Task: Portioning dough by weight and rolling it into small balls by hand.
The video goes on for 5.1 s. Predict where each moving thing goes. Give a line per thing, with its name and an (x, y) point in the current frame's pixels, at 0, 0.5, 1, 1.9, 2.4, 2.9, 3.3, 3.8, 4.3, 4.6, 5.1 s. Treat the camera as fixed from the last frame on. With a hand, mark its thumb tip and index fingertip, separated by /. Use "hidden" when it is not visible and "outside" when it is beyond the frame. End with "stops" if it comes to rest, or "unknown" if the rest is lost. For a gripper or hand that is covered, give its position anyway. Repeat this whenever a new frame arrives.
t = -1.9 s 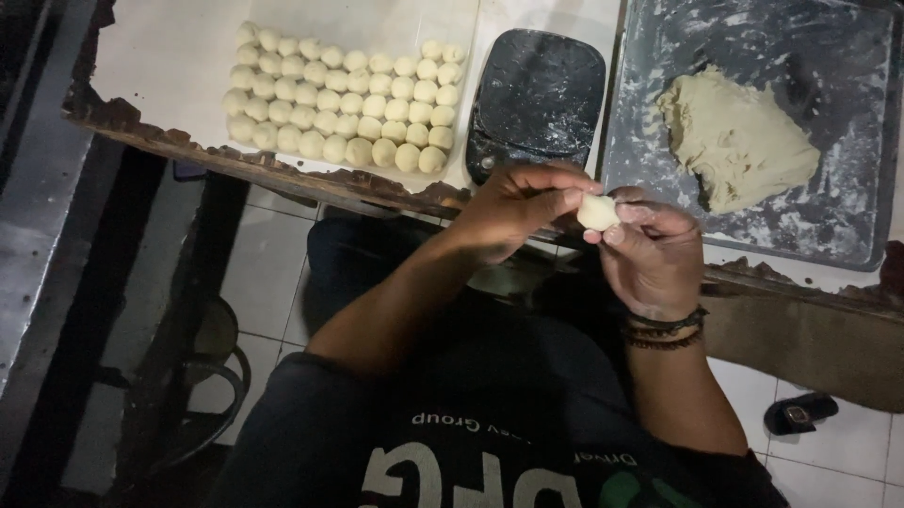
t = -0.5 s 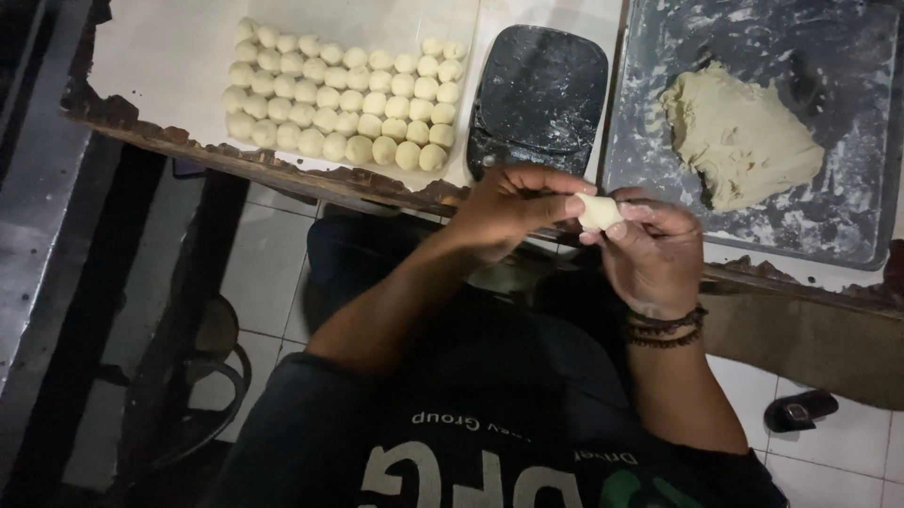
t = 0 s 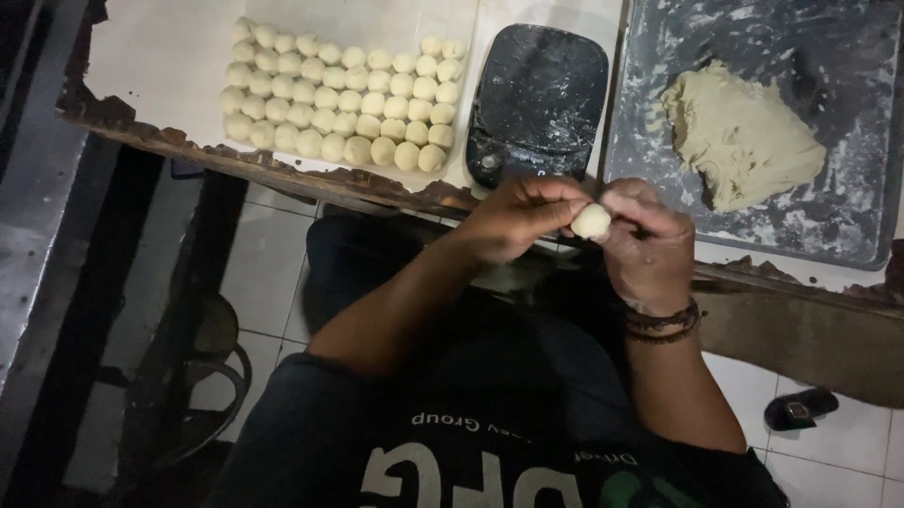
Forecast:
small round dough ball: (590, 220) (599, 198) (564, 180) (585, 242) hidden hidden hidden hidden hidden hidden hidden
left hand: (577, 203)/(591, 209) (587, 203)/(601, 171) (588, 195)/(583, 133) (636, 234)/(623, 148) (655, 345)/(689, 222) (623, 263)/(620, 149) (627, 256)/(612, 155) (647, 319)/(673, 216) (622, 247)/(618, 148) (632, 242)/(622, 150) (640, 276)/(649, 177)
right hand: (592, 222)/(613, 200) (596, 207)/(618, 205) (619, 206)/(611, 196) (601, 251)/(593, 233) (655, 256)/(639, 238) (631, 241)/(611, 225) (622, 242)/(604, 230) (616, 234)/(595, 222) (609, 217)/(576, 201) (620, 222)/(578, 203) (672, 279)/(673, 190)

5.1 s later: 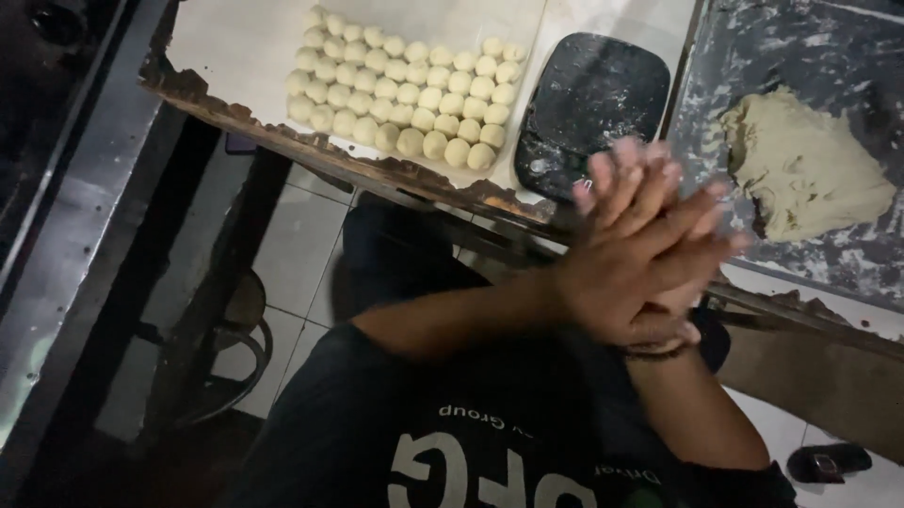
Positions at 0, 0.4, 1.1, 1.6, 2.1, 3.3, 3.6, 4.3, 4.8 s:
small round dough ball: hidden hidden hidden (613, 210) hidden (472, 42) stops
irregular dough portion: hidden hidden hidden hidden hidden hidden hidden (792, 220) outside
left hand: (689, 294)/(712, 194) (686, 304)/(719, 215) (665, 248)/(675, 155) (618, 232)/(639, 198) (499, 34)/(484, 14) (685, 254)/(722, 226) (704, 252)/(729, 211) (697, 252)/(725, 221) (698, 252)/(703, 232)
right hand: (717, 301)/(729, 211) (745, 257)/(691, 204) (631, 213)/(586, 265) (637, 203)/(627, 193) (661, 204)/(647, 198) (768, 216)/(807, 224) (799, 231)/(809, 221) (776, 222)/(785, 222) outside

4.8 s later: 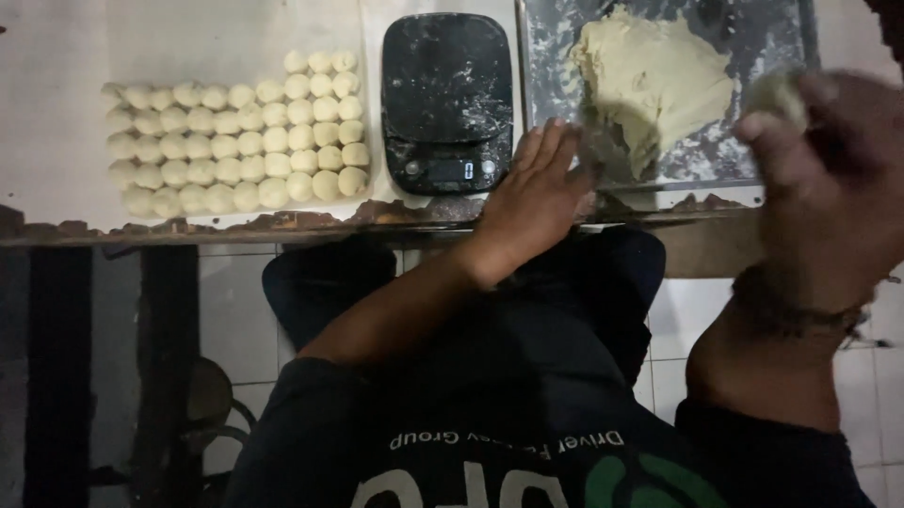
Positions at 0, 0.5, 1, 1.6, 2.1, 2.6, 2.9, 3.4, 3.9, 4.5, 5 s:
irregular dough portion: (774, 102) (669, 168) (655, 172) (654, 173) (555, 108) (441, 87) stops
left hand: (587, 200)/(586, 177) (589, 201)/(594, 154) (591, 203)/(591, 168) (503, 149)/(504, 126) (420, 131)/(410, 95) (410, 137)/(399, 98) (415, 135)/(400, 100) (421, 134)/(412, 101) stops
right hand: (737, 99)/(760, 98) (684, 172)/(690, 160) (671, 173)/(674, 168) (653, 173)/(665, 166) (563, 104)/(554, 93) (473, 78)/(464, 69) (527, 100)/(532, 91) (621, 101)/(620, 86) (637, 125)/(654, 124) (676, 131)/(678, 138) (456, 76)/(451, 72)

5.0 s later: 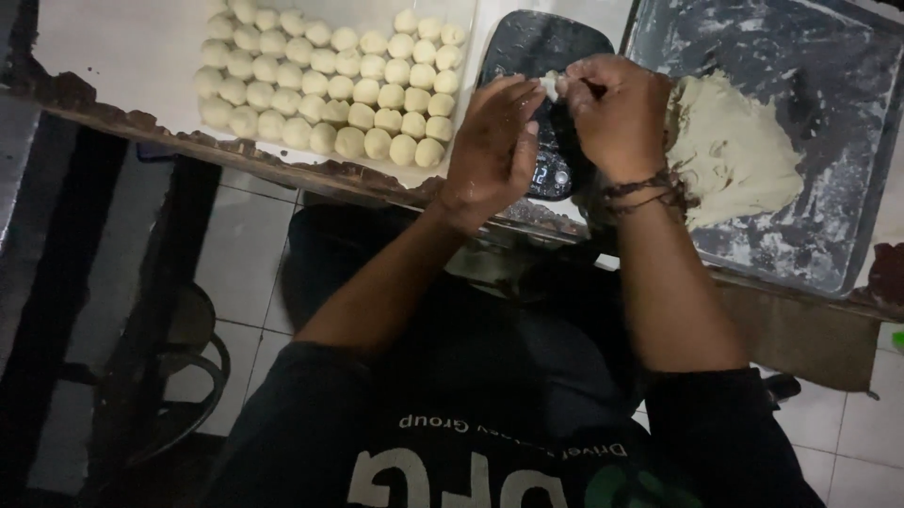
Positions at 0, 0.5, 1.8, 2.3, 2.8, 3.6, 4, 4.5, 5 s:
irregular dough portion: (551, 86) (551, 86) (552, 82) (565, 78) (594, 168) (610, 210) (612, 199) hidden hidden
tiny dough scrap: (564, 85) (588, 56) hidden hidden hidden hidden hidden hidden hidden
left hand: (529, 126)/(541, 90) (530, 125)/(543, 94) (531, 125)/(542, 88) (536, 127)/(550, 95) (593, 180)/(603, 154) (611, 218)/(627, 190) (609, 211)/(624, 170) (623, 157)/(651, 109) (653, 230)/(699, 179)
right hand: (573, 79)/(570, 74) (632, 87)/(624, 81) (568, 71)/(565, 72) (577, 82)/(573, 76) (594, 165)/(602, 158) (621, 183)/(616, 164) (599, 190)/(600, 168) (588, 218)/(565, 198) (676, 218)/(700, 188)

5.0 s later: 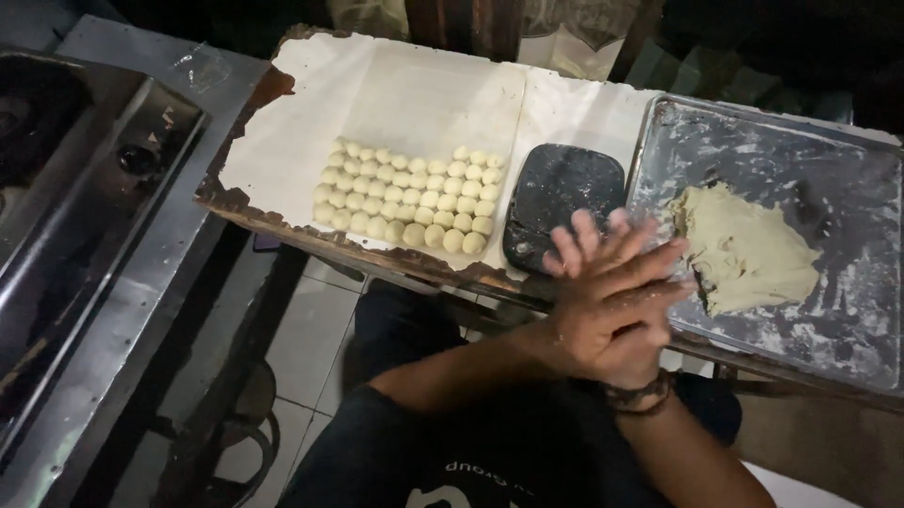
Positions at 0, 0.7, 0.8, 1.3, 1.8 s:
left hand: (630, 289)/(654, 249) (682, 396)/(708, 290) (665, 338)/(684, 252) (670, 354)/(674, 232) (702, 401)/(722, 285)
right hand: (658, 286)/(662, 258) (618, 308)/(605, 281) (596, 313)/(589, 289) (669, 279)/(656, 241) (633, 306)/(606, 261)

